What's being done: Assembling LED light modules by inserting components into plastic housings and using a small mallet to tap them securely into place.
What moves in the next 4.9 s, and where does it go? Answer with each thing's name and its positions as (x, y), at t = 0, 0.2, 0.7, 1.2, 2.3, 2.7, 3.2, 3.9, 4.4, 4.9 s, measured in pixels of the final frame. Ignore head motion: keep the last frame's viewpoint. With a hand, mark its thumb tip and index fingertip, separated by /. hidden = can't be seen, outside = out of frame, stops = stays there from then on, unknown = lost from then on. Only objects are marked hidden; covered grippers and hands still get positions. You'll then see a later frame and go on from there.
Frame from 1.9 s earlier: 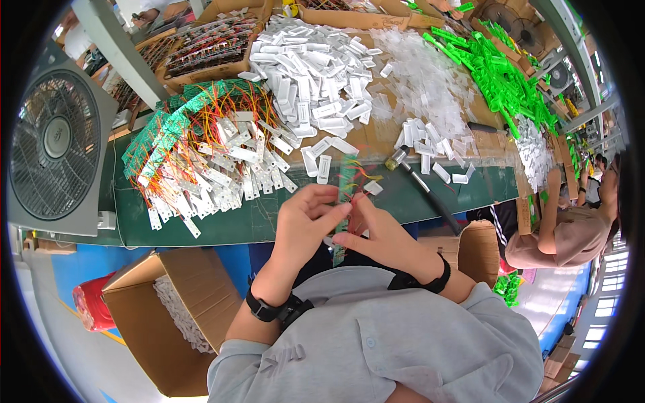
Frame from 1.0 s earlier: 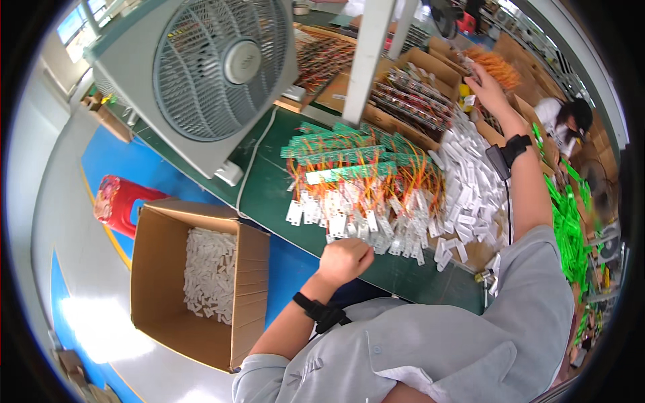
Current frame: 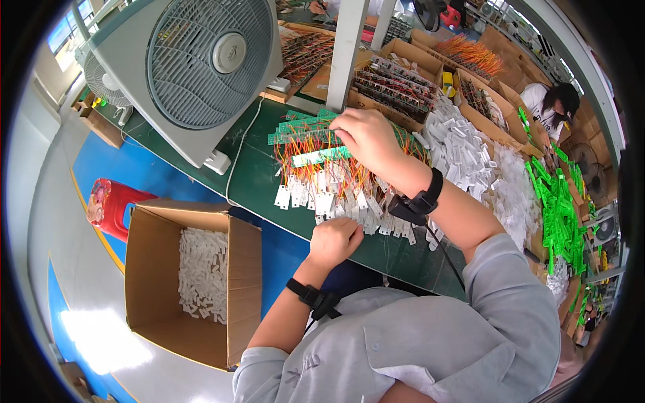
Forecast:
green circuit strip with wired LED boards: (310, 123) (358, 117) (519, 232) (433, 245) (425, 205) (420, 193) (396, 208) (413, 216) (402, 223) (405, 222)
white plastic housing: hidden hidden hidden hidden hidden hidden hidden (468, 270) (465, 256) (456, 263)
left hand: (360, 227)/(349, 234) (359, 227)/(349, 234) (350, 225)/(340, 234) (420, 258)/(416, 254) (424, 226)/(422, 232) (422, 205)/(418, 209) (382, 221)/(378, 221) (429, 250)/(429, 244) (427, 259)/(428, 255) (431, 259)/(426, 258)
right hand: (339, 137)/(334, 131) (394, 130)/(394, 123) (535, 240)/(533, 232) (439, 248)/(432, 242) (438, 276)/(438, 269) (422, 283)/(422, 272) (483, 241)/(482, 237) (460, 259)/(458, 255) (461, 257)/(459, 252) (453, 264)/(447, 259)

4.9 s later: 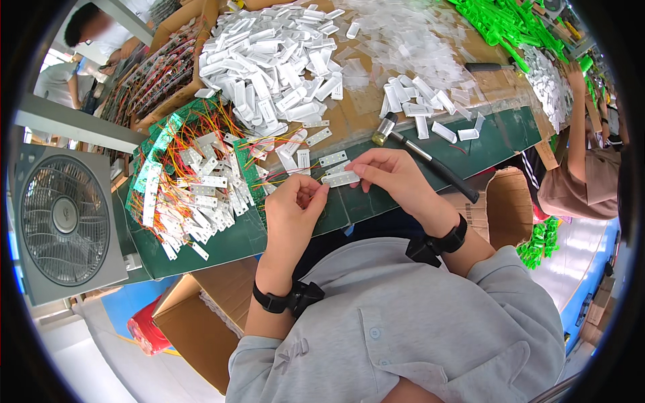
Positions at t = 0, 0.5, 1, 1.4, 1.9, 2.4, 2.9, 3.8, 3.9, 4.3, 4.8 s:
green circuit strip with wired LED boards: (252, 183) (254, 180) (252, 173) (252, 177) (251, 174) (251, 178) (251, 178) (251, 169) stops
white plastic housing: (341, 178) (334, 183) (344, 203) (350, 198) stops
white plastic housing: (421, 127) (421, 127) (421, 127) (421, 127) (421, 127) (421, 127) (421, 127) (421, 127) (421, 127) (412, 135) (335, 141)
left hand: (325, 186)/(317, 191) (325, 194)/(317, 199) (316, 191)/(306, 192) (319, 181)/(314, 178) (325, 181)/(316, 184) (322, 182)/(313, 187) (317, 184)/(309, 186) (317, 172)/(310, 170) (318, 169)/(310, 166) (312, 162)/(305, 168) (311, 164)/(299, 177)
right hand: (353, 172)/(346, 170) (342, 182)/(342, 176) (348, 206)/(344, 205) (370, 168)/(374, 164) (411, 113)/(413, 109) (340, 170)/(335, 173) (335, 168)/(334, 161) (340, 185)/(337, 180) (342, 181)/(341, 176) (418, 142)/(422, 132) (341, 148)/(329, 132)

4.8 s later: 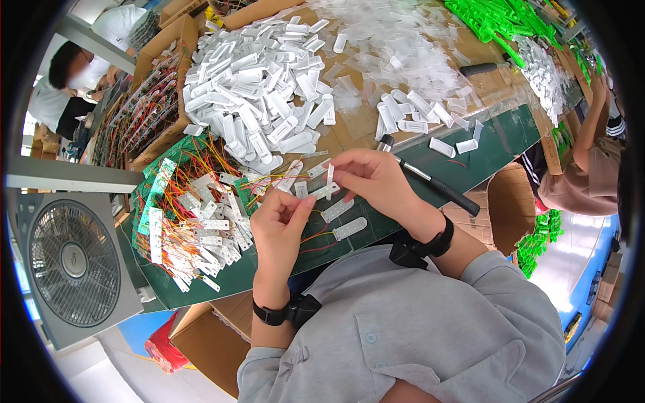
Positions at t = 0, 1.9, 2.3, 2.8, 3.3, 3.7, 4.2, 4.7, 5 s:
green circuit strip with wired LED boards: (249, 204) (248, 196) (250, 193) (247, 192) (248, 191) (246, 191) (282, 262) (281, 252) (280, 245)
white plastic housing: (331, 178) (325, 194) (335, 190) stops
white plastic housing: (387, 117) (387, 117) (382, 113) (380, 122) (317, 156) (310, 167) (317, 154) (314, 182) (324, 177)
left hand: (309, 197)/(299, 210) (311, 179)/(304, 176) (313, 176)/(302, 176) (308, 177)/(298, 182) (307, 177)/(298, 188) (301, 175)/(292, 191) (296, 181)/(289, 183) (300, 162)/(296, 161) (273, 155)/(276, 161)
right hand: (337, 177)/(324, 160) (329, 193)/(329, 186) (384, 117)/(388, 108) (375, 125)/(377, 117) (321, 142)/(331, 143) (320, 160)/(324, 154) (318, 156)/(317, 148) (320, 180)/(318, 176) (371, 124)/(379, 117)

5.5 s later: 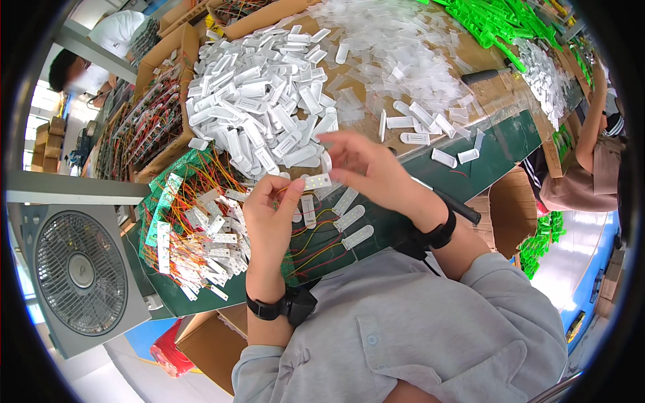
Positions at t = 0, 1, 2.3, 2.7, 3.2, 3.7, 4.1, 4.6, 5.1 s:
green circuit strip with wired LED boards: (287, 267) hidden (276, 222) (277, 228) (277, 230) (276, 225) (276, 227) (280, 237) (282, 238)
white plastic housing: (326, 190) (326, 190) (328, 195) (326, 194) (331, 196) (336, 200) stops
clear plastic cover: hidden hidden hidden hidden hidden hidden (455, 121) (367, 243) (354, 235)
left hand: (299, 180)/(295, 189) (307, 186)/(293, 193) (329, 246)/(329, 240) (337, 256)/(336, 252) (326, 259)/(326, 255) (319, 253)/(319, 249) (319, 252)/(319, 248) (337, 248)/(338, 242) (342, 249)/(341, 237)
right hand: (333, 171)/(327, 149) (323, 169)/(317, 157) (342, 193)/(338, 187) (338, 188)/(338, 186) (339, 202)/(330, 195) (443, 126)/(442, 121) (455, 120)/(457, 114) (378, 235)/(374, 232) (368, 253)/(358, 243)

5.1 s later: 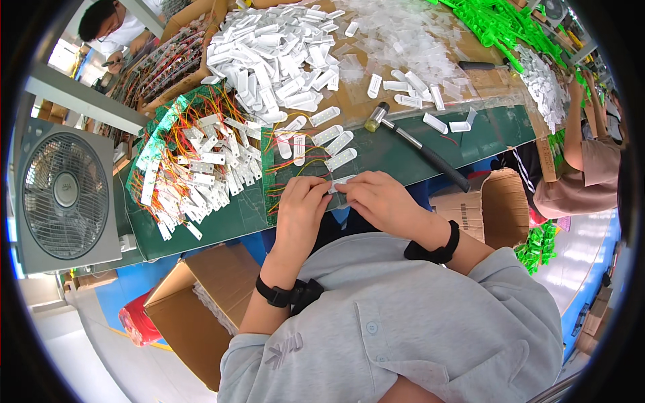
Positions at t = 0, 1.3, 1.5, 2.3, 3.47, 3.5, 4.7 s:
small mallet with black handle: (415, 144) (415, 144) (415, 144) (415, 144) (403, 191) (404, 196) (425, 149)
white plastic housing: (343, 182) (344, 184) (343, 182) (343, 185) (345, 181) (344, 183) (351, 195)
clear plastic cover: (342, 184) (344, 184) (346, 179) (343, 185) (346, 181) (344, 183) (351, 195)
left hand: (328, 199)/(328, 185) (332, 201)/(328, 176) (332, 200)/(329, 178) (332, 201)/(330, 180) (334, 199)/(334, 192) (334, 200)/(334, 191) (356, 213)/(364, 194)
right hand: (353, 208)/(344, 192) (362, 184)/(360, 174) (360, 186)/(361, 173) (350, 191)/(350, 182) (390, 192)/(375, 170) (389, 193)/(372, 171) (456, 97)/(457, 90)

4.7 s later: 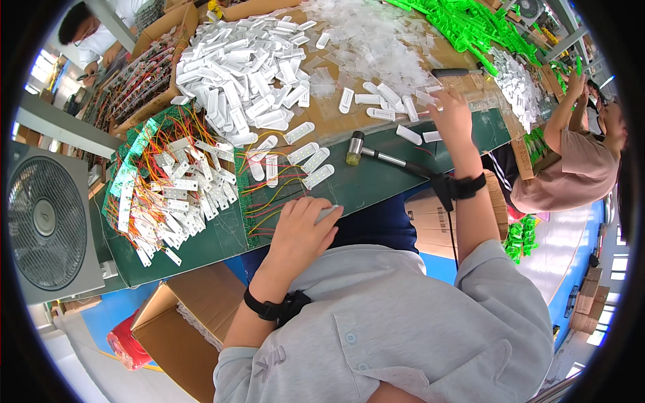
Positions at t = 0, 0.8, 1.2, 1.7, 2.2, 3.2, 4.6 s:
small mallet with black handle: (400, 163) (400, 163) (400, 163) (400, 163) (400, 163) (385, 208) (394, 161)
white plastic housing: (326, 213) hidden hidden hidden hidden hidden (315, 235)
white plastic housing: (319, 176) (323, 190) (321, 194) (325, 196) (324, 196) (324, 195) hidden
clear plastic cover: (326, 213) hidden hidden hidden hidden hidden (315, 235)
clear plastic cover: (427, 99) (324, 184) (322, 194) (325, 196) (324, 196) (325, 195) hidden
left hand: (333, 230)/(340, 211) (317, 211)/(320, 195) (306, 210)/(308, 195) (312, 212)/(311, 190) (312, 212)/(312, 194) (314, 213)/(316, 200) (319, 204)/(317, 194)
right hand: (429, 105)/(430, 98) (338, 179)/(336, 173) (334, 199)/(332, 191) (337, 201)/(334, 190) (330, 203)/(325, 193) (366, 203)/(353, 185) (431, 98)/(430, 94)

